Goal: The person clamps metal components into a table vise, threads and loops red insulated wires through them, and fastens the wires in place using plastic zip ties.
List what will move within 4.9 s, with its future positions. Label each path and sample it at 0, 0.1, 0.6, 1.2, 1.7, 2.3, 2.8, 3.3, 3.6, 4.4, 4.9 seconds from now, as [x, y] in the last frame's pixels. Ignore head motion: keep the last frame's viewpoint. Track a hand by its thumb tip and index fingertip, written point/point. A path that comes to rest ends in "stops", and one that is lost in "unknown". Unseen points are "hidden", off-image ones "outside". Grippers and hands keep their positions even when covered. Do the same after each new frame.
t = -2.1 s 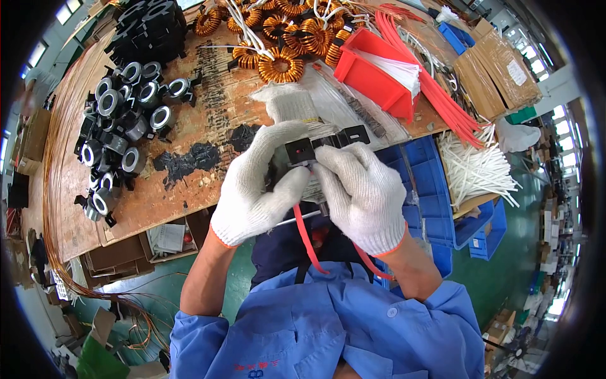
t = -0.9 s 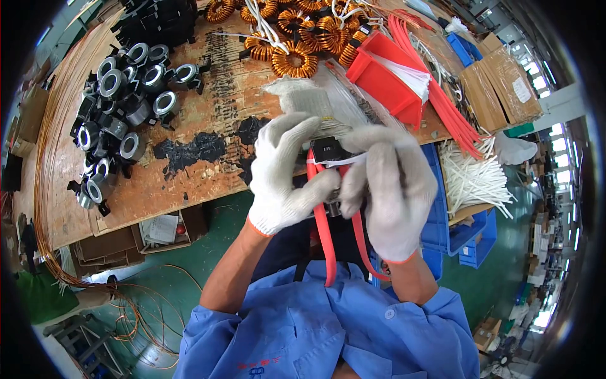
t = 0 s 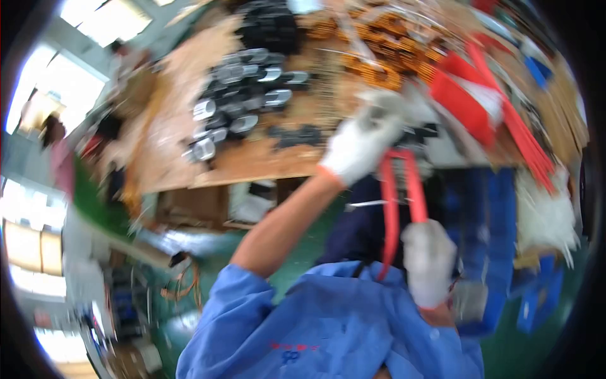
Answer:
red insulated wire: [416, 194] [415, 191] [459, 282] [404, 83] [380, 81] [332, 91] [337, 96] [331, 90] [325, 92] [382, 113] [387, 114]
white zip tie: [399, 126] [400, 124] [406, 115] stops
left hand: [396, 130]/[384, 119] [384, 125]/[376, 117] [439, 275]/[430, 242] [443, 136]/[432, 136] [371, 45]/[384, 20] [348, 65]/[371, 13] [356, 57]/[375, 8] [359, 45]/[372, 4] [361, 43]/[373, 5] [370, 32]/[403, 62] [413, 164]/[402, 98]
right hand: [414, 227]/[414, 232] [414, 237]/[410, 248] [471, 323]/[487, 310] [423, 43]/[412, 40] [400, 111]/[396, 110] [397, 94]/[385, 84] [401, 102]/[395, 91] [393, 93]/[384, 82] [386, 107]/[378, 103] [447, 139]/[451, 126] [414, 174]/[416, 167]

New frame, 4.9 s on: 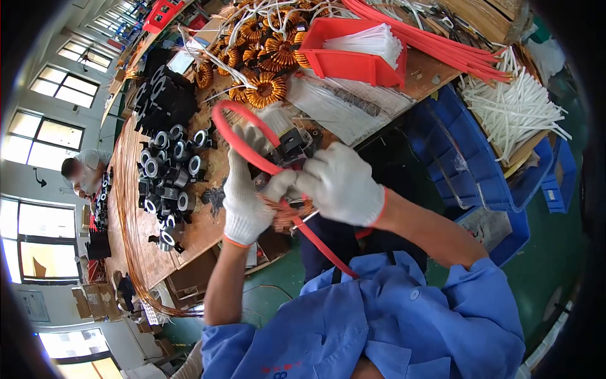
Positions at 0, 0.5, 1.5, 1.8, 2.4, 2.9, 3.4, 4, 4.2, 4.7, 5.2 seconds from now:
red insulated wire: [246, 152] [313, 227] [370, 121] [341, 126] [305, 123] [319, 134] [304, 129] [298, 183] [307, 186] [300, 192] [302, 184]
left hand: [297, 180]/[251, 127] [277, 154]/[266, 133] [305, 173]/[253, 115] [299, 167]/[246, 104] [302, 159]/[264, 79] [313, 155]/[299, 98] [308, 145]/[289, 115] [308, 165]/[288, 133] [308, 164]/[291, 130] [309, 166]/[291, 129] [383, 93]/[387, 68]
right hand: [302, 189]/[301, 181] [323, 288]/[336, 287] [343, 67]/[324, 56] [294, 70]/[290, 74] [260, 88]/[262, 92] [321, 131]/[320, 114] [310, 226]/[316, 210] [297, 264]/[312, 266] [380, 207]/[336, 223] [382, 52]/[388, 52] [403, 112]/[408, 111]

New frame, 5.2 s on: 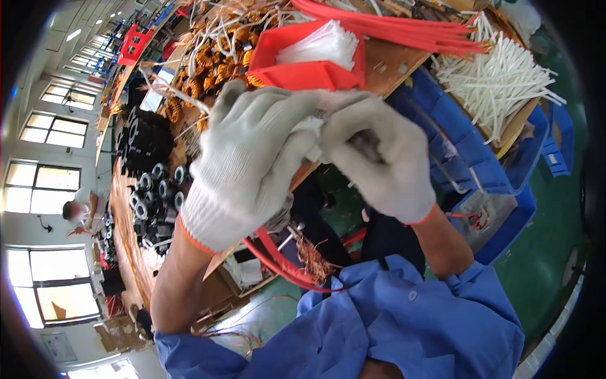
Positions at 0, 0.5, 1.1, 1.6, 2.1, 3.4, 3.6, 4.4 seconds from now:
red insulated wire: [272, 246] [272, 246] [272, 246] [272, 246] [272, 246] [272, 246] [272, 246] [337, 169]
white zip tie: [317, 121] [305, 140] [277, 171] [279, 163] [276, 169] [209, 216] [214, 215] [214, 214]
left hand: [297, 130]/[300, 94] [255, 159]/[241, 131] [261, 199]/[247, 170] [260, 200]/[245, 169] [262, 200]/[245, 172] [236, 201]/[200, 180] [266, 197]/[244, 171] [272, 212]/[238, 155]
right hand: [332, 141]/[335, 139] [326, 124]/[314, 131] [296, 155]/[287, 163] [292, 149]/[280, 152] [286, 159]/[282, 159] [259, 176]/[256, 170] [265, 175]/[259, 170] [394, 126]/[406, 171]

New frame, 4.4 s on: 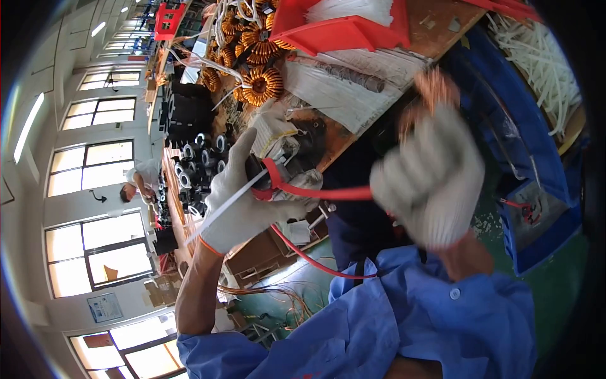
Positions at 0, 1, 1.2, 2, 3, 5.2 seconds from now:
metal ring core with black bracket: [269, 172] [269, 172] [269, 172] [269, 172] [269, 172] [525, 219]
red insulated wire: [317, 193] [274, 165] [273, 165] [273, 173] [274, 169] [516, 233]
white zip tie: [230, 201] [230, 201] [230, 201] [274, 158] [265, 163] hidden
left hand: [293, 197]/[256, 135] [284, 178]/[274, 148] [285, 176]/[282, 154] [280, 189]/[276, 166] [284, 186]/[274, 156] [146, 122]/[153, 121]
right hand: [438, 105]/[448, 172] [294, 160]/[288, 151] [286, 184]/[280, 173] [276, 164]/[269, 152] [259, 134]/[254, 143] [544, 232]/[542, 231]

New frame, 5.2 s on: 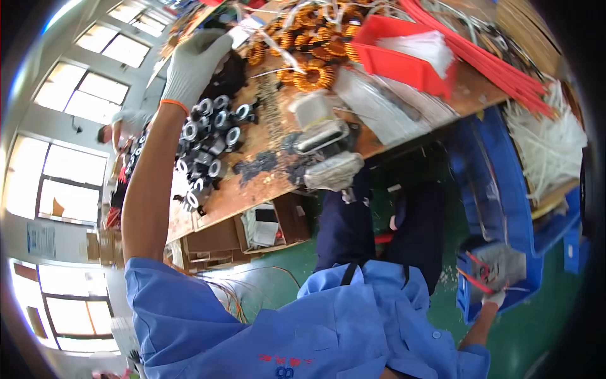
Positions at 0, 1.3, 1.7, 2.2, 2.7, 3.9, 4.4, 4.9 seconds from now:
red insulated wire: [476, 280] [491, 271] stops
metal vise handle: [350, 197] [352, 195] [363, 194] [339, 206] stops
metal ring core with black bracket: [223, 59] [314, 119] [324, 126] [309, 142] stops
red insulated wire: hidden hidden hidden hidden [483, 62] [293, 197] [290, 190] [289, 179]
left hand: [229, 41]/[229, 46] [321, 138]/[314, 137] [328, 149]/[316, 142] [287, 175]/[286, 176] [321, 220]/[317, 203] [262, 128]/[253, 117] [276, 127]/[262, 114] [275, 125]/[264, 117]
right hand: [502, 283]/[500, 281] [355, 204]/[357, 199] [380, 195]/[383, 188] [417, 158]/[410, 151] [474, 41]/[475, 40] [296, 210]/[292, 221] [291, 200]/[289, 200] [293, 192]/[289, 199]

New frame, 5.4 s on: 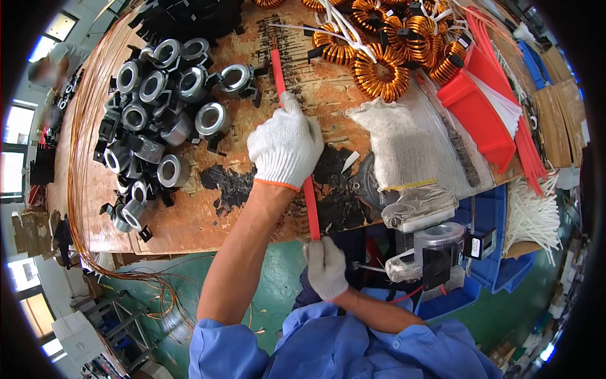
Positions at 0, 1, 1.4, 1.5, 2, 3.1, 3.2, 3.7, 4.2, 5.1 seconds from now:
red insulated wire: [314, 227] [446, 326] [451, 300] [442, 279] [432, 234] [397, 276] [397, 272] [427, 279] [422, 298] [420, 280]
left hand: [303, 119]/[283, 106] [428, 319]/[436, 293] [462, 296]/[454, 280] [429, 290]/[426, 280] [272, 164]/[296, 126] [427, 213]/[428, 204] [424, 208]/[431, 204] [429, 226]/[421, 205] [432, 219]/[427, 225] [426, 222]/[431, 212]
right hand: [312, 240]/[311, 250] [465, 324]/[452, 329] [464, 319]/[454, 324] [461, 307]/[452, 316] [445, 300]/[425, 301] [405, 369]/[425, 313] [399, 368]/[432, 315] [436, 301]/[431, 298] [516, 133]/[516, 134] unknown

